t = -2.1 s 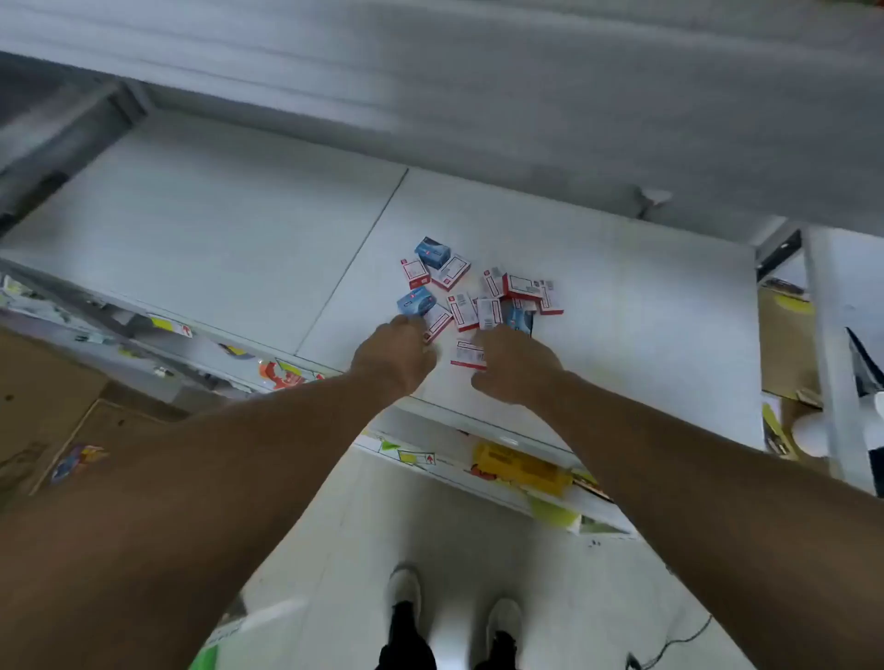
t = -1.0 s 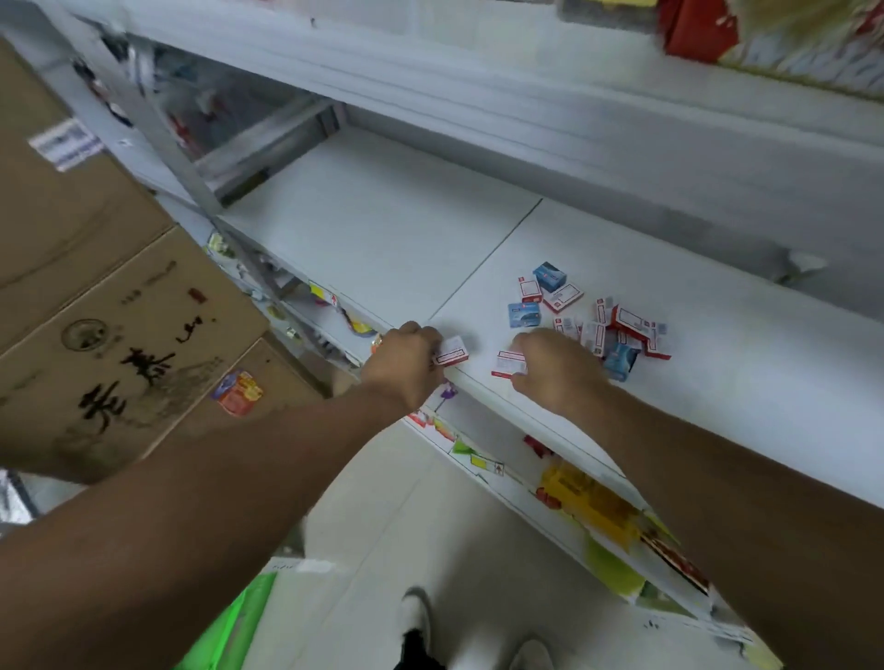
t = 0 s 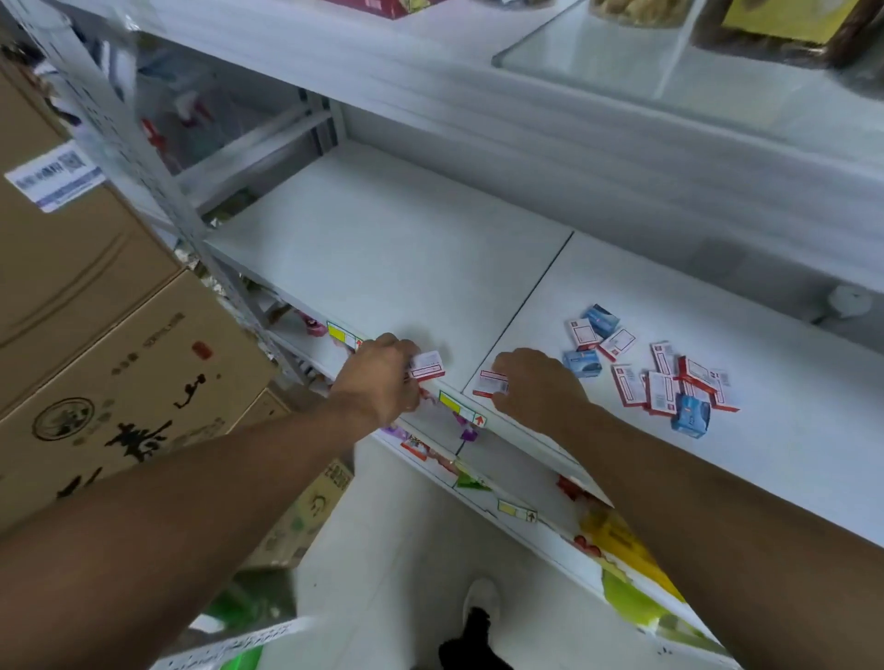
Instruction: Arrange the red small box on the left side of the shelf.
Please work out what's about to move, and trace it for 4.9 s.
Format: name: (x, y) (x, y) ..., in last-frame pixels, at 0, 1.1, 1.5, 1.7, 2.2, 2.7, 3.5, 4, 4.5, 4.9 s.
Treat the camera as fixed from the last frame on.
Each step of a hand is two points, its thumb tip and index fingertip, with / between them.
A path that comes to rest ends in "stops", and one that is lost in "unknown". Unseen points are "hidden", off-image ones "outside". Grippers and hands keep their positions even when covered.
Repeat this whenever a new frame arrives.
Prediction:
small red and white box: (425, 365) (415, 290) (431, 294) (444, 295) (466, 296) (462, 293) (462, 293) (462, 293) (472, 292) (485, 282)
small red and white box: (490, 384) (467, 334) (467, 344) (470, 347) (460, 342) (448, 325) (450, 324) (450, 319) (463, 309) (475, 297)
left hand: (410, 386)/(414, 362) (414, 305)/(423, 284) (428, 310)/(435, 290) (441, 309)/(449, 290) (464, 308)/(476, 300) (418, 296)/(440, 285) (416, 302)/(423, 299) (425, 293)/(443, 297) (438, 278)/(459, 286) (453, 256)/(469, 271)
right hand: (495, 390)/(497, 373) (470, 345)/(476, 337) (468, 354)/(476, 347) (474, 357)/(480, 350) (463, 350)/(471, 339) (454, 335)/(461, 322) (471, 329)/(479, 323) (477, 310)/(479, 315) (486, 292)/(484, 298) (498, 273)/(493, 283)

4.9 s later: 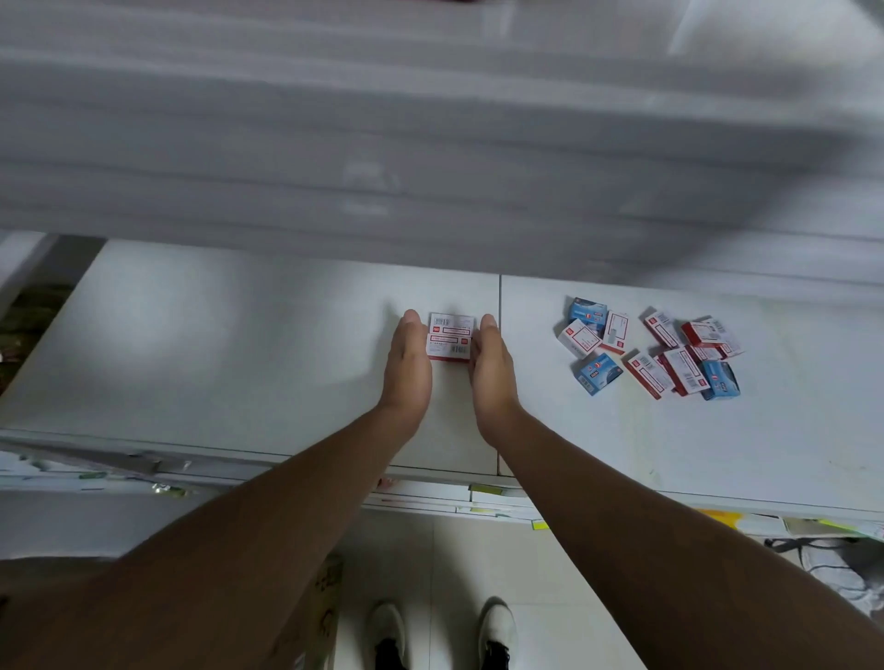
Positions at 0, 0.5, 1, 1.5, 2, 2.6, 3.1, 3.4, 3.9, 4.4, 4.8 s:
left hand: (411, 316)/(432, 321) (431, 333)/(411, 315) (460, 369)/(441, 327) (574, 411)/(558, 377) (672, 454)/(658, 418) (775, 461)/(749, 423) (740, 435)/(708, 402) (724, 410)/(696, 383) (757, 409)/(719, 386) (751, 395)/(709, 385) (727, 369)/(661, 365)
right hand: (484, 319)/(464, 323) (486, 334)/(477, 331) (516, 363)/(525, 338) (638, 430)/(637, 399) (743, 515)/(746, 488) (841, 513)/(826, 487) (820, 455)/(796, 424) (804, 422)/(784, 394) (823, 415)/(796, 390) (799, 398)/(776, 373) (730, 361)/(717, 331)

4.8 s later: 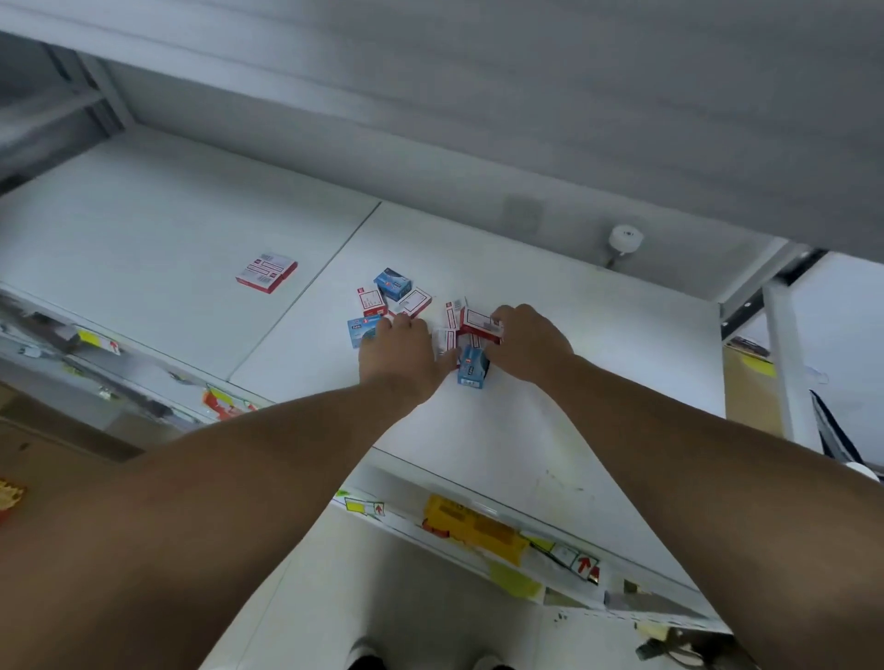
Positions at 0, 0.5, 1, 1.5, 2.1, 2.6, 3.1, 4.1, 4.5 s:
small red and white box: (443, 343) (441, 342) (402, 326) (318, 381) (89, 474) (81, 430) (118, 352) (157, 311) (202, 293)
small red and white box: (482, 323) (477, 322) (480, 324) (416, 360) (241, 435) (207, 402) (214, 352) (216, 330) (229, 333)
left hand: (461, 345)/(418, 333) (453, 349)/(422, 335) (412, 342)/(387, 306) (320, 404)/(294, 369) (72, 518)/(56, 485) (63, 458)/(60, 429) (108, 380)/(102, 350) (136, 327)/(152, 299) (186, 298)/(205, 273)
right hand: (485, 348)/(493, 322) (485, 337)/(487, 319) (488, 338)/(492, 325) (426, 371)/(421, 343) (241, 454)/(245, 427) (210, 417)/(218, 395) (219, 355)/(229, 346) (218, 339)/(230, 329) (230, 340)/(244, 329)

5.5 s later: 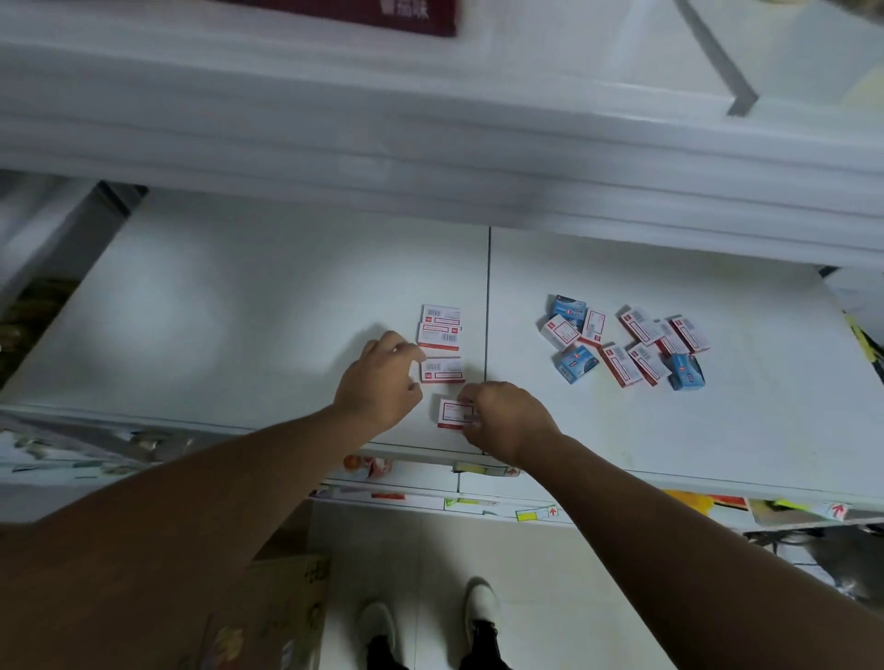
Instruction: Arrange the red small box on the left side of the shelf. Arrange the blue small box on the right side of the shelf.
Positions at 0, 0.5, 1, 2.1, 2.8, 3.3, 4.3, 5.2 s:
small red and white box: (441, 316) (441, 316) (441, 316) (441, 316) (441, 316) (442, 294) stops
small red and white box: (438, 338) (438, 338) (438, 338) (438, 338) (440, 329) (441, 313) stops
small red and white box: (442, 370) (441, 369) (441, 369) (442, 365) (439, 349) (441, 334) stops
small red and white box: (457, 413) (437, 410) (445, 410) (444, 391) (439, 370) (442, 352) stops
left hand: (415, 379)/(422, 352) (393, 397)/(397, 374) (402, 411)/(398, 380) (413, 353)/(426, 344) (410, 331)/(431, 327) (417, 314)/(435, 311) (420, 329)/(407, 310) (505, 398)/(491, 377)
right hand: (464, 421)/(460, 397) (447, 421)/(439, 382) (470, 406)/(478, 388) (473, 367)/(471, 352) (467, 337)/(457, 329) (467, 315)/(448, 310) (482, 323)/(484, 316) (565, 416)/(564, 394)

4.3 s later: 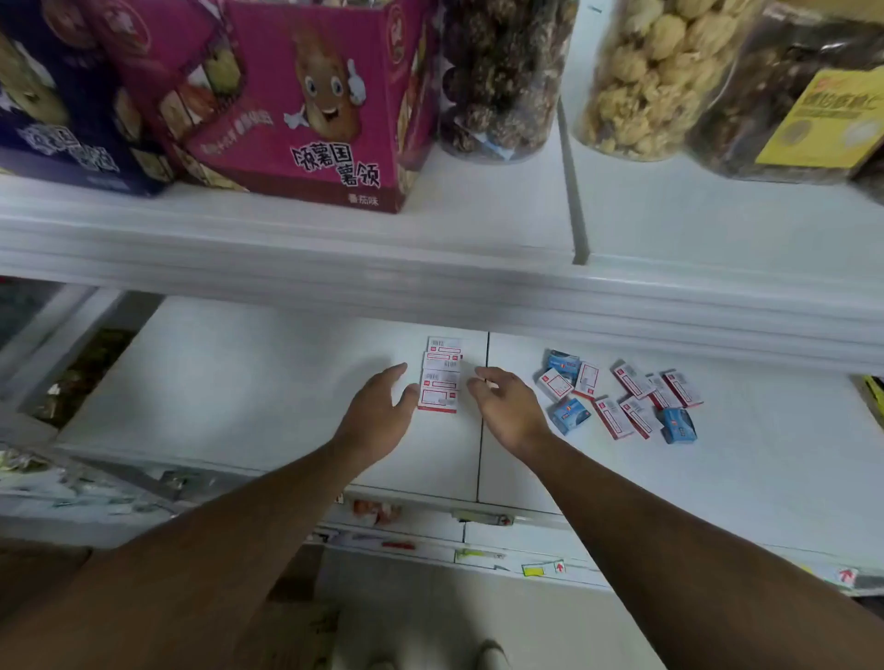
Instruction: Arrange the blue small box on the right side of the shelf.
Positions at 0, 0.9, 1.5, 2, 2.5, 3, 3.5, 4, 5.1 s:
small red and white box: (641, 416) (641, 416) (641, 416) (641, 416) (641, 416) (641, 416) (641, 416) (641, 416) (660, 429)
left hand: (416, 383)/(407, 365) (489, 448)/(479, 428) (630, 532)/(618, 503) (791, 570)/(765, 532) (710, 525)/(690, 498) (651, 473)/(633, 454) (675, 486)/(650, 468) (638, 480)/(619, 462) (644, 410)/(605, 398)
right hand: (472, 379)/(477, 371) (545, 467)/(547, 446) (717, 599)/(718, 558) (851, 635)/(840, 594) (797, 574)/(784, 534) (742, 513)/(730, 487) (742, 489)/(721, 465) (679, 460)/(666, 442) (671, 439)/(674, 419)

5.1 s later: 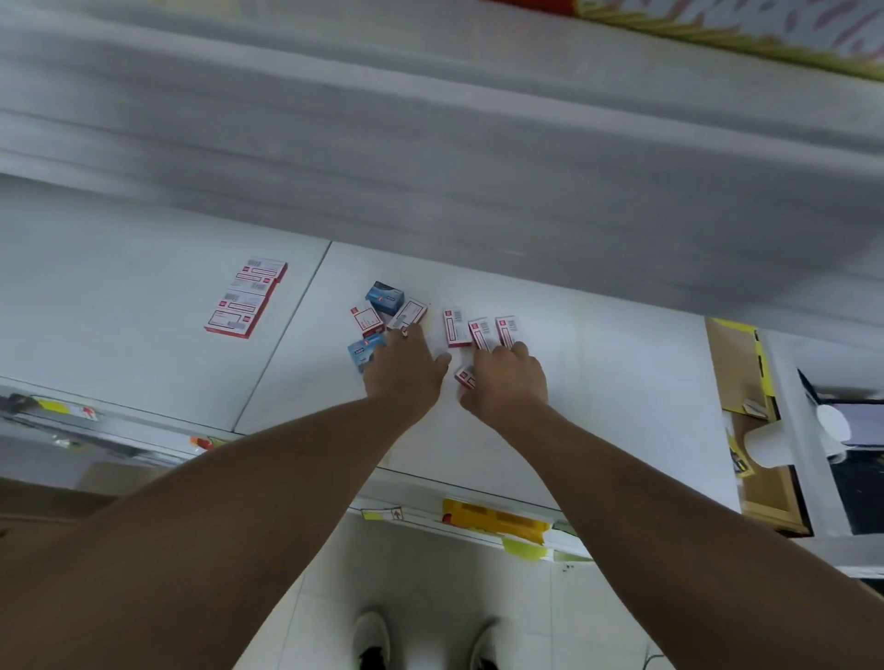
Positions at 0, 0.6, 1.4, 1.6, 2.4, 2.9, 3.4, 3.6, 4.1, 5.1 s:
small red and white box: hidden (410, 360) (276, 369) (248, 404) (93, 466) (97, 421) (102, 399) (120, 392) (176, 358) (188, 352)
small red and white box: (468, 376) (460, 379) (364, 385) (347, 412) (221, 450) (216, 425) (214, 402) (218, 402) (238, 407) (201, 393)
left hand: (446, 352)/(414, 337) (405, 378)/(395, 343) (268, 402)/(266, 348) (233, 437)/(236, 385) (85, 495)/(88, 447) (89, 452)/(103, 401) (96, 430)/(106, 374) (113, 418)/(126, 366) (164, 376)/(184, 329) (129, 387)/(146, 356)
right hand: (466, 385)/(482, 365) (474, 387)/(473, 366) (376, 398)/(368, 372) (354, 423)/(351, 395) (206, 476)/(216, 435) (204, 443)/(214, 416) (200, 413)/(206, 386) (204, 413)/(210, 387) (220, 417)/(233, 397) (179, 403)/(192, 368)

